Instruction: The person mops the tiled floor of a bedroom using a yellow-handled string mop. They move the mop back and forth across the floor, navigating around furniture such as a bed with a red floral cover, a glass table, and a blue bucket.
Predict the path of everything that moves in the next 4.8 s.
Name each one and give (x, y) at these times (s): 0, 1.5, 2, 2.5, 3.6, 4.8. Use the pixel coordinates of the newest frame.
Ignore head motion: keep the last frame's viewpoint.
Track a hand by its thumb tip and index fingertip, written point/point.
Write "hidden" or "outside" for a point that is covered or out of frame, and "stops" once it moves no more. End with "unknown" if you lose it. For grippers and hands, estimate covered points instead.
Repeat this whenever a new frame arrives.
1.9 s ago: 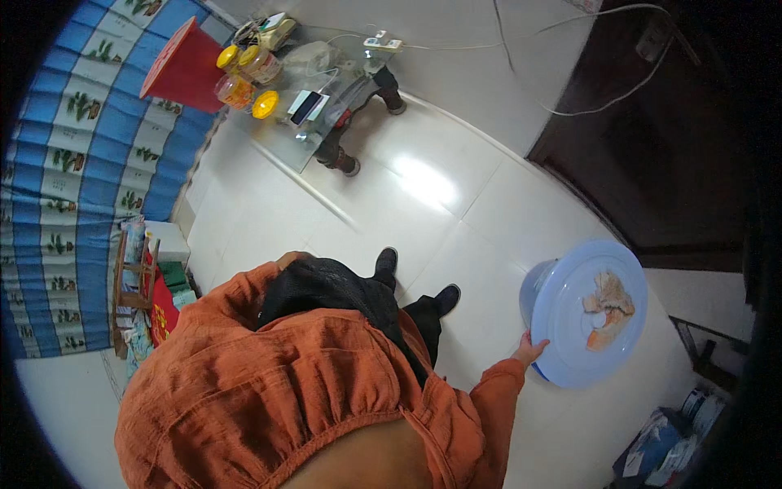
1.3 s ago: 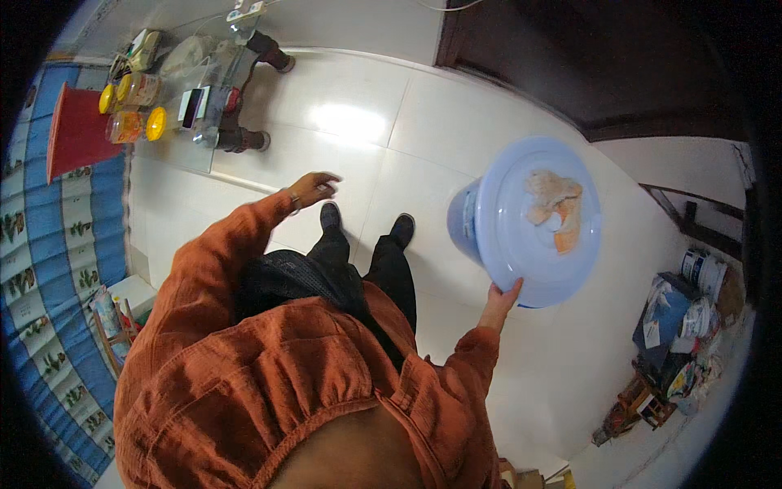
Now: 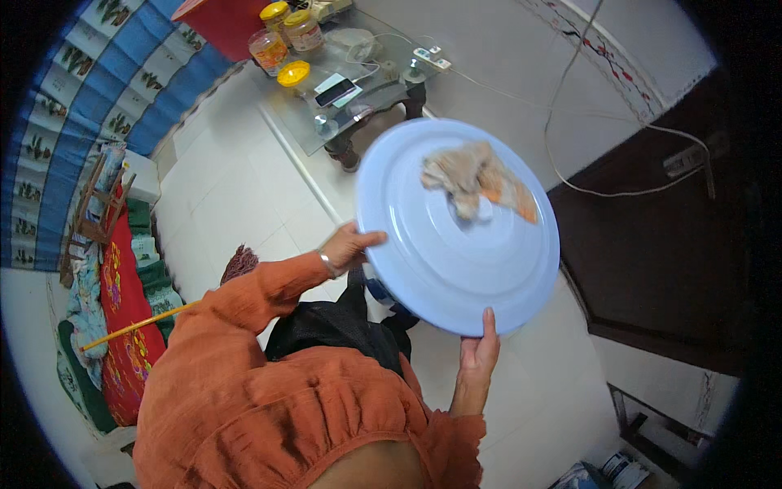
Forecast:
blue lidded bucket with a rag: (457, 229) (227, 101) (209, 169) (210, 200) (228, 107) (261, 58)
black smartphone: (334, 92) (334, 92) (321, 88) (324, 93) outside hidden
left hand: (386, 233)/(388, 226) (136, 134)/(141, 137) (125, 143)/(135, 148) (118, 148)/(128, 158) (131, 129)/(139, 133) (186, 118)/(199, 119)
right hand: (490, 309)/(492, 300) (263, 26)/(256, 33) (334, 97)/(328, 90) (314, 98)/(307, 100) outside outside/(339, 1)

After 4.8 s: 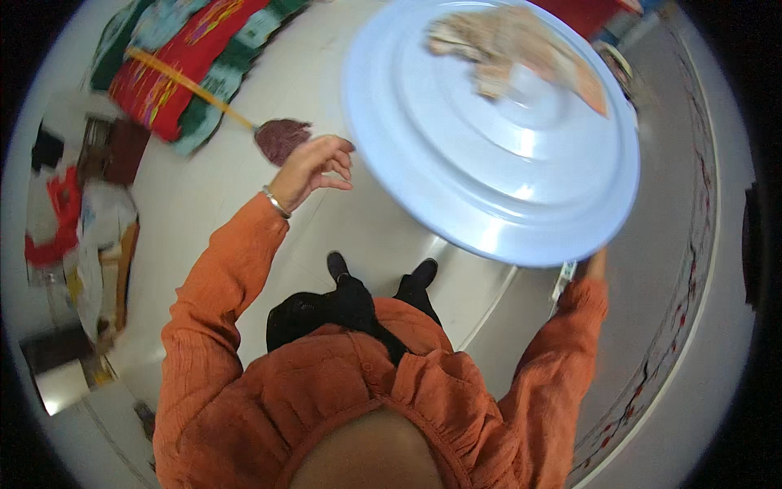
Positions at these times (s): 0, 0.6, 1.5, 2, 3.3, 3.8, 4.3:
yellow-handled string mop: (226, 109) (226, 109) (226, 109) (226, 109) (180, 70) (148, 67) (162, 60)
left hand: (330, 143)/(347, 147) (238, 279)/(241, 280) (266, 257)/(271, 262) (223, 242)/(226, 244) (106, 68)/(103, 64) (85, 61)/(89, 58) (92, 74)/(95, 75)
right hand: (616, 195)/(603, 191) (395, 251)/(393, 259) (277, 99)/(279, 98) (229, 99)/(234, 97) (166, 71)/(168, 66) (183, 81)/(185, 79) (212, 64)/(215, 62)

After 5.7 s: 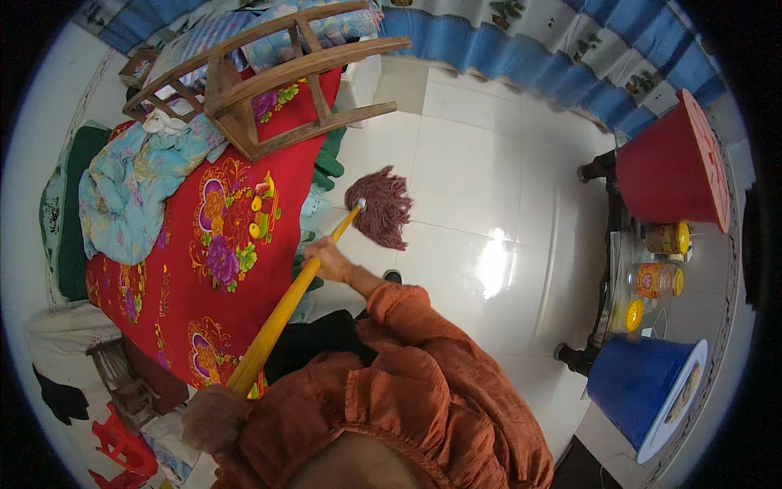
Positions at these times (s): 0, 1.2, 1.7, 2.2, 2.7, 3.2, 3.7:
yellow-handled string mop: (305, 276) (442, 60) (437, 19) outside outside outside (447, 2)
left hand: (214, 436)/(228, 434) (550, 7)/(534, 18) outside outside outside outside outside
right hand: (306, 268)/(311, 262) (393, 157)/(401, 154) (408, 104)/(414, 101) (438, 37)/(444, 37) (492, 44)/(499, 45) (442, 34)/(450, 34) (424, 37)/(427, 36)

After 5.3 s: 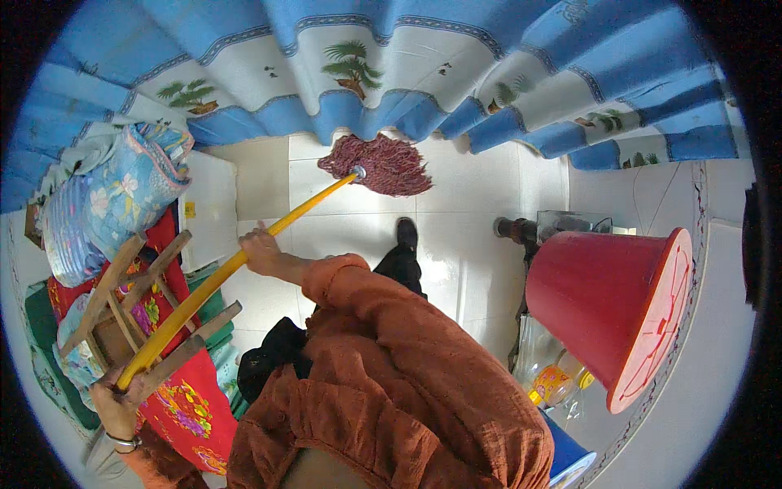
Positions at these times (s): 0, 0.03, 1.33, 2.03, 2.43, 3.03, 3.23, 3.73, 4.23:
yellow-handled string mop: (269, 232) (271, 230) (536, 168) (428, 136) (490, 140) (560, 143) (567, 139) (575, 148) (566, 134)
left hand: (133, 378)/(116, 370) (130, 379)/(113, 373) (499, 188)/(493, 177) (277, 132)/(278, 121) (409, 143)/(404, 132) (539, 140)/(539, 127) (546, 129)/(551, 118) (551, 116)/(563, 114) (542, 127)/(551, 113)
right hand: (249, 257)/(247, 246) (246, 259)/(243, 248) (519, 171)/(527, 162) (356, 143)/(355, 129) (444, 148)/(444, 137) (537, 144)/(540, 145) (545, 136)/(549, 139) (556, 147)/(558, 152) (545, 132)/(549, 136)

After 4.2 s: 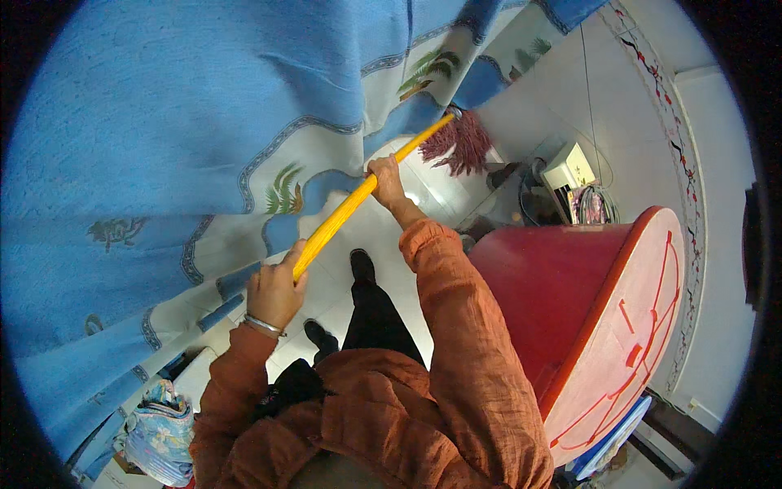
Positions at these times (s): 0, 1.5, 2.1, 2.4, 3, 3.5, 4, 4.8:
yellow-handled string mop: (371, 182) (372, 196) (375, 192) (372, 187) (388, 196) (348, 252) (334, 242) (353, 215)
left hand: (303, 276)/(301, 241) (301, 298)/(305, 259) (288, 263)/(294, 233) (307, 288)/(304, 251) (297, 259)/(313, 228) (246, 341)/(256, 313) (203, 272)/(218, 257) (255, 318)/(253, 280)
right hand: (365, 175)/(373, 176) (365, 190)/(372, 189) (370, 185)/(377, 185) (362, 182)/(371, 180) (385, 189)/(392, 189) (351, 242)/(354, 240) (349, 229)/(351, 228) (359, 203)/(359, 200)

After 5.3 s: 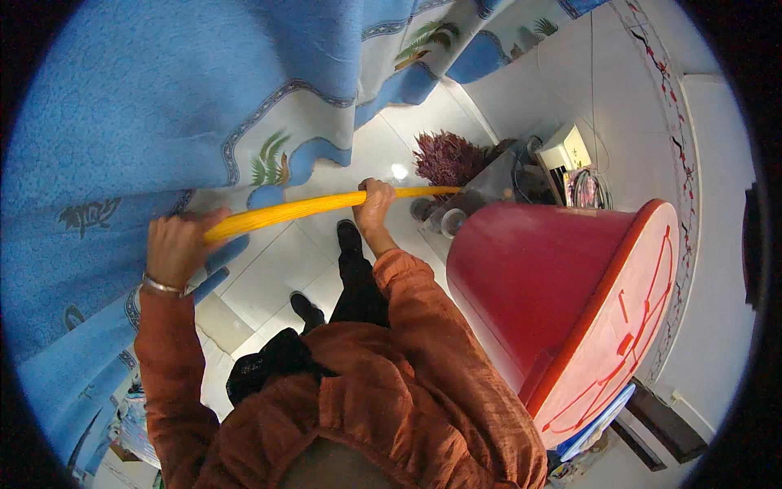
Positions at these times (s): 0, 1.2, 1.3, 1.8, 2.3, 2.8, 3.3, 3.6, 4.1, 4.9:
yellow-handled string mop: (348, 199) (347, 193) (354, 190) (312, 232) (221, 347) (235, 372) (332, 333) (333, 349) (288, 442) (283, 434)
left hand: (213, 237)/(218, 210) (219, 286)/(215, 253) (232, 273)/(228, 243) (230, 357)/(219, 331) (173, 475)/(178, 468) outside/(190, 481) (292, 432)/(283, 420) (306, 443)/(295, 433) outside outside
right hand: (361, 191)/(362, 188) (343, 187)/(350, 182) (353, 185)/(360, 181) (309, 221)/(313, 217) (213, 364)/(209, 360) (233, 372)/(228, 367) (341, 292)/(340, 289) (348, 301)/(344, 298) (291, 423)/(285, 420) (286, 406)/(285, 404)

